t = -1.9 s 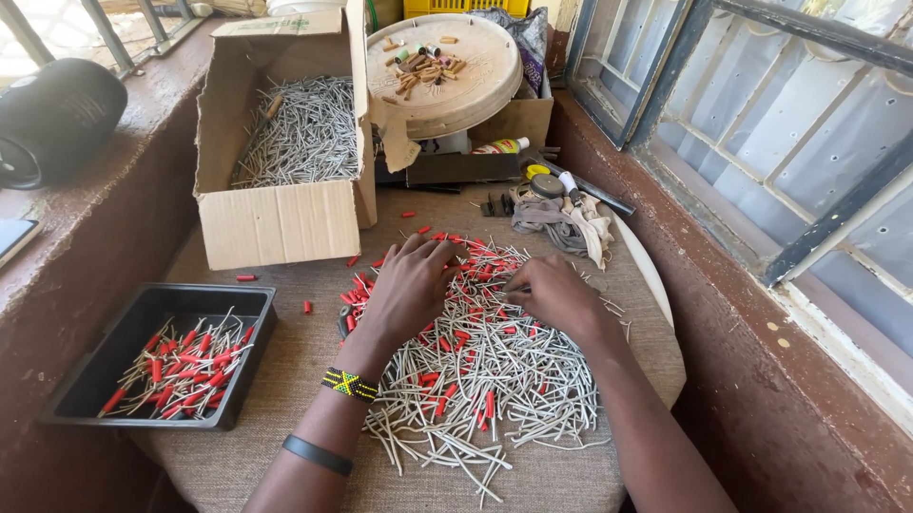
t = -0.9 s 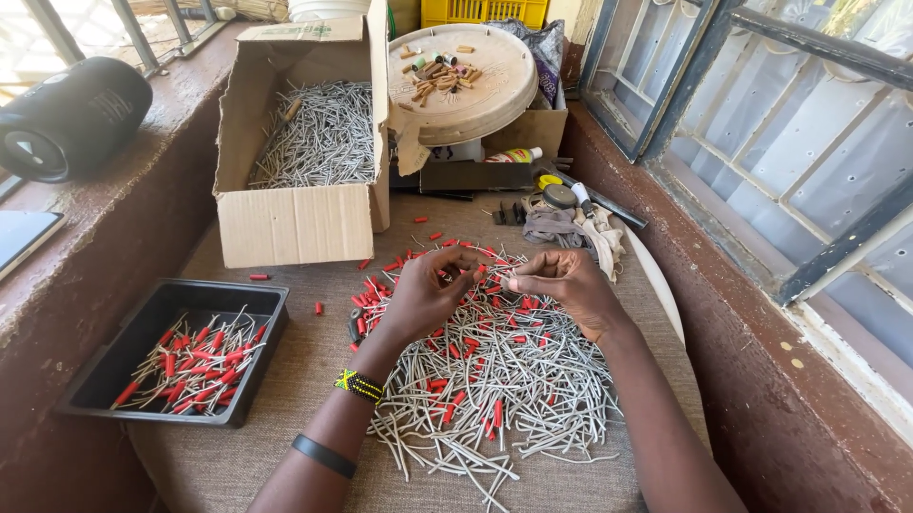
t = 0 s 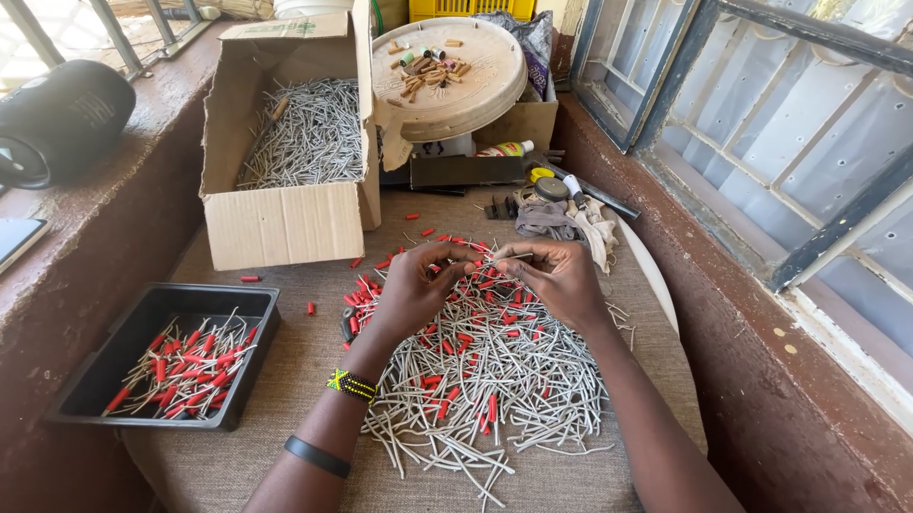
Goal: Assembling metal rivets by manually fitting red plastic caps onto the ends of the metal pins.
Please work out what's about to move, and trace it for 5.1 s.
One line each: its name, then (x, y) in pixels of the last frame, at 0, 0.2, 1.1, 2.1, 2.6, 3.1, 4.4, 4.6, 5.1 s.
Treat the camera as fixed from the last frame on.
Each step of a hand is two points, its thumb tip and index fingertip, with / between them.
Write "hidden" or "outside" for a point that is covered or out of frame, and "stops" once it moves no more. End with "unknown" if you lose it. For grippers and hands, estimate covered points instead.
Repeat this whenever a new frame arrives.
right hand: (499, 265)/(497, 251) (501, 259)/(495, 247) (503, 255)/(496, 256) (500, 257)/(498, 258) (518, 246)/(510, 248) (508, 258)/(495, 250) (515, 244)/(507, 243) (516, 247)/(505, 248) (505, 251)/(493, 247)

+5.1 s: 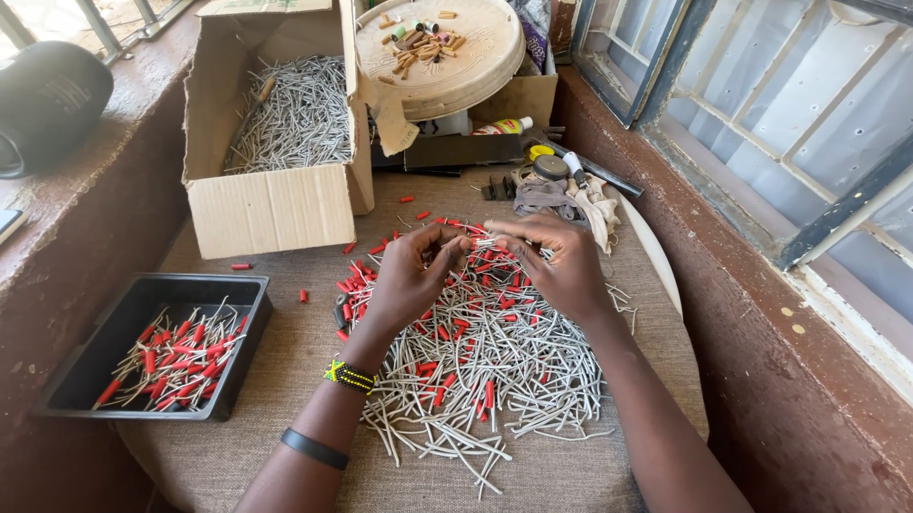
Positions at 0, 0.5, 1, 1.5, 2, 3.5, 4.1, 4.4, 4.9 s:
red plastic cap: hidden hidden hidden hidden hidden (431, 224) (444, 212) (452, 219) (477, 233)
grey metal pin: hidden hidden hidden hidden (475, 285) (457, 258) (470, 223) (469, 227) (464, 230)
left hand: (465, 244)/(472, 246) (470, 249)/(476, 247) (380, 238)/(382, 223) (294, 285)/(320, 271) (400, 273)/(419, 265) (434, 228)/(435, 219) (434, 209)/(442, 201) (443, 211)/(448, 206) (472, 238)/(470, 227)
right hand: (500, 234)/(487, 229) (490, 238)/(489, 238) (527, 211)/(515, 244) (446, 341)/(433, 274) (488, 282)/(482, 279) (481, 271)/(463, 262) (492, 236)/(489, 224) (491, 239)/(485, 228) (493, 249)/(496, 214)

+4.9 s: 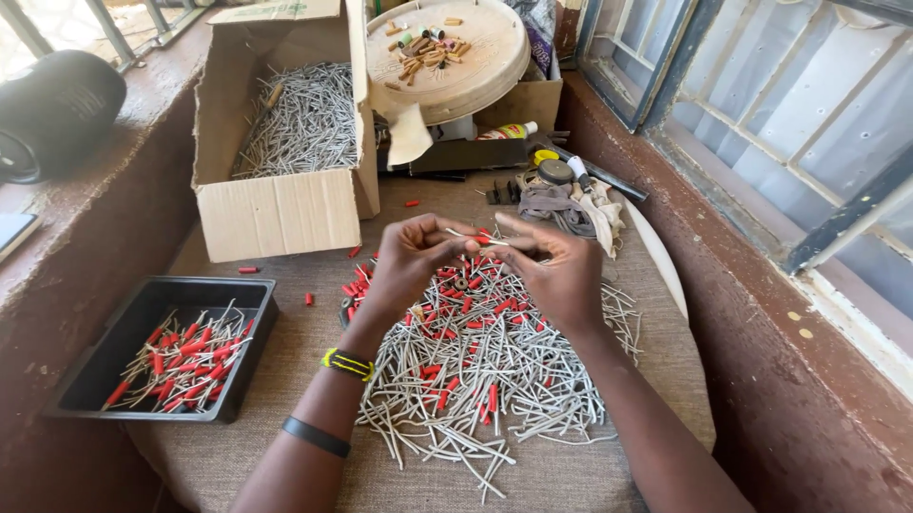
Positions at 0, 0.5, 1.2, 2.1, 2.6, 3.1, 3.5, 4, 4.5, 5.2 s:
grey metal pin: hidden hidden hidden (493, 219) (488, 238) (491, 245) (491, 244) (489, 251) stops
left hand: (476, 243)/(474, 232) (167, 335)/(190, 320) (456, 288)/(453, 292) (468, 295)/(470, 275) (465, 257)/(466, 250) (462, 247)/(470, 243) (463, 243)/(471, 239) (468, 245)/(480, 241) (465, 253)/(476, 247) (469, 255)/(477, 247)
right hand: (497, 253)/(500, 219) (473, 308)/(469, 285) (474, 295)/(464, 281) (508, 237)/(501, 217) (501, 242)/(495, 235) (501, 249)/(491, 241) (503, 250)/(493, 241) (495, 253)/(484, 245) (498, 255)/(485, 258) (492, 248)/(491, 260)

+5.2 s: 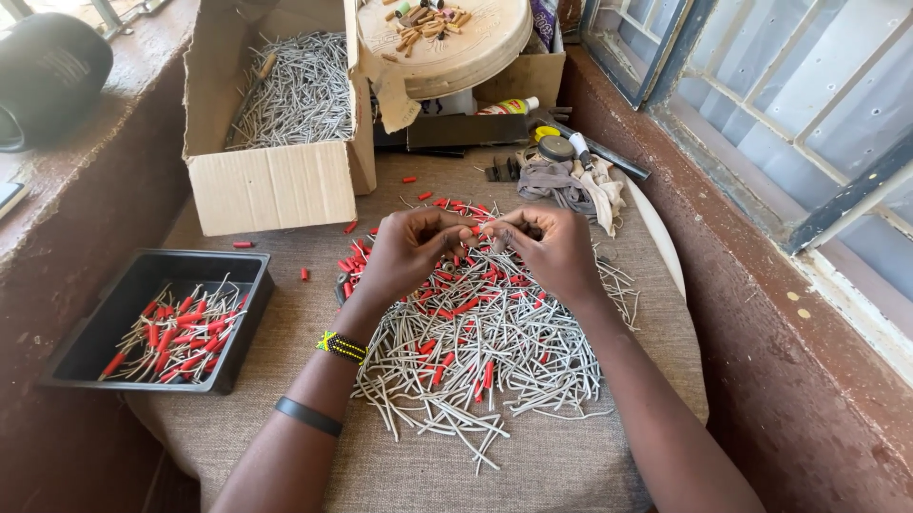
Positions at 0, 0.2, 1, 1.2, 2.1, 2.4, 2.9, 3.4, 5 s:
red plastic cap: (476, 229) (474, 230) (460, 221) (465, 223) (464, 221) (467, 222) (462, 219) (464, 215) hidden
left hand: (468, 231)/(476, 224) (468, 231)/(477, 225) (454, 222)/(460, 217) (457, 226)/(463, 220) (454, 223)/(462, 215) (458, 225)/(464, 215) (457, 222)/(463, 213) (458, 221)/(451, 202) (482, 271)/(473, 271)
right hand: (492, 224)/(490, 236) (488, 222)/(483, 236) (508, 209)/(488, 205) (505, 215)/(486, 212) (496, 222)/(495, 212) (494, 222)/(491, 211) (505, 222)/(499, 211) (489, 223)/(482, 215) (325, 277)/(318, 271)

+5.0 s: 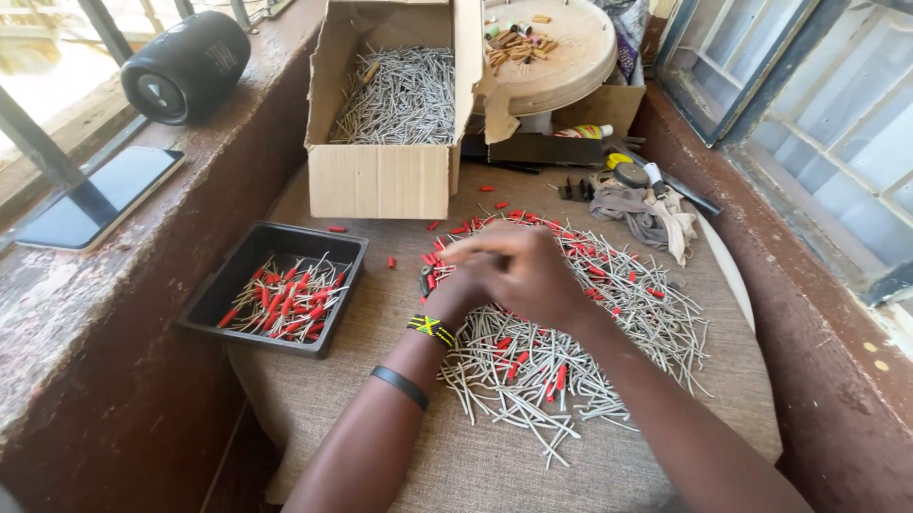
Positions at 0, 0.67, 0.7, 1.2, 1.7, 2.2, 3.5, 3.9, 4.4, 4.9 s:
red plastic cap: hidden hidden hidden hidden hidden hidden (543, 229) (545, 232) (553, 244) (547, 252)
grey metal pin: hidden hidden hidden hidden hidden (563, 307) (582, 236) (581, 236) (575, 249) (566, 255)
left hand: (563, 274)/(552, 274) (537, 255)/(535, 250) (544, 260)/(539, 256) (539, 318)/(554, 299) (540, 311)/(539, 300) (543, 276)/(533, 268) (536, 228)/(546, 222) (548, 228)/(554, 217) (557, 240)/(562, 244) (550, 258)/(552, 252)
right hand: (449, 255)/(440, 249) (564, 348)/(546, 296) (562, 345)/(544, 297) (587, 274)/(577, 269) (569, 320)/(557, 314) (564, 314)/(569, 312) (619, 250)/(617, 239) (616, 249)/(616, 237) (596, 261)/(592, 250) (591, 267)/(586, 257)

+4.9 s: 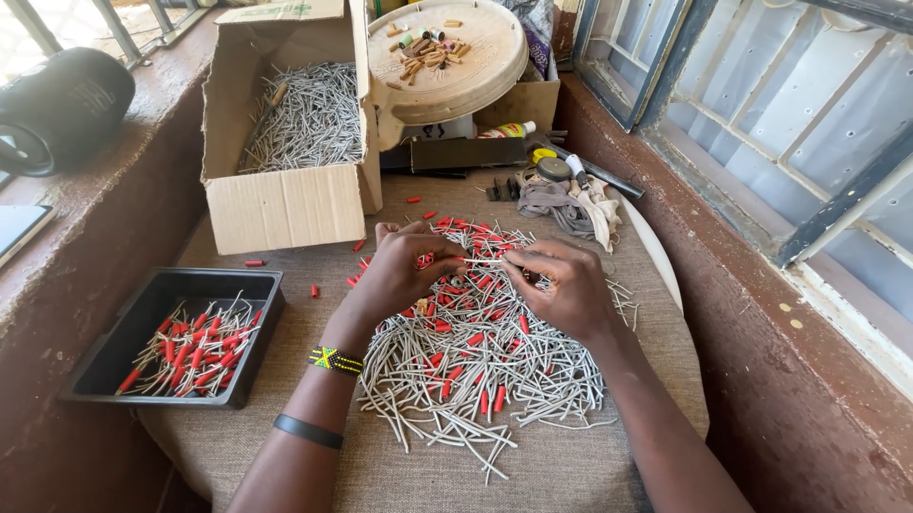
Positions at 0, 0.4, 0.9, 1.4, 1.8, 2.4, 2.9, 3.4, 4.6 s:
grey metal pin: (484, 261) (488, 261) (344, 258) hidden hidden hidden hidden hidden hidden
red plastic cap: hidden hidden hidden hidden hidden hidden (483, 267) (497, 247) (389, 180)
grey metal pin: hidden hidden hidden hidden (494, 262) (485, 260) (497, 263) (508, 252) (404, 176)
left hand: (466, 267)/(468, 260) (487, 272)/(479, 276) (323, 280)/(349, 251) (329, 233)/(341, 227) (466, 293)/(476, 291) (466, 298)/(464, 288) (489, 275)/(490, 243) (489, 251)/(487, 228) (385, 185)/(387, 169)

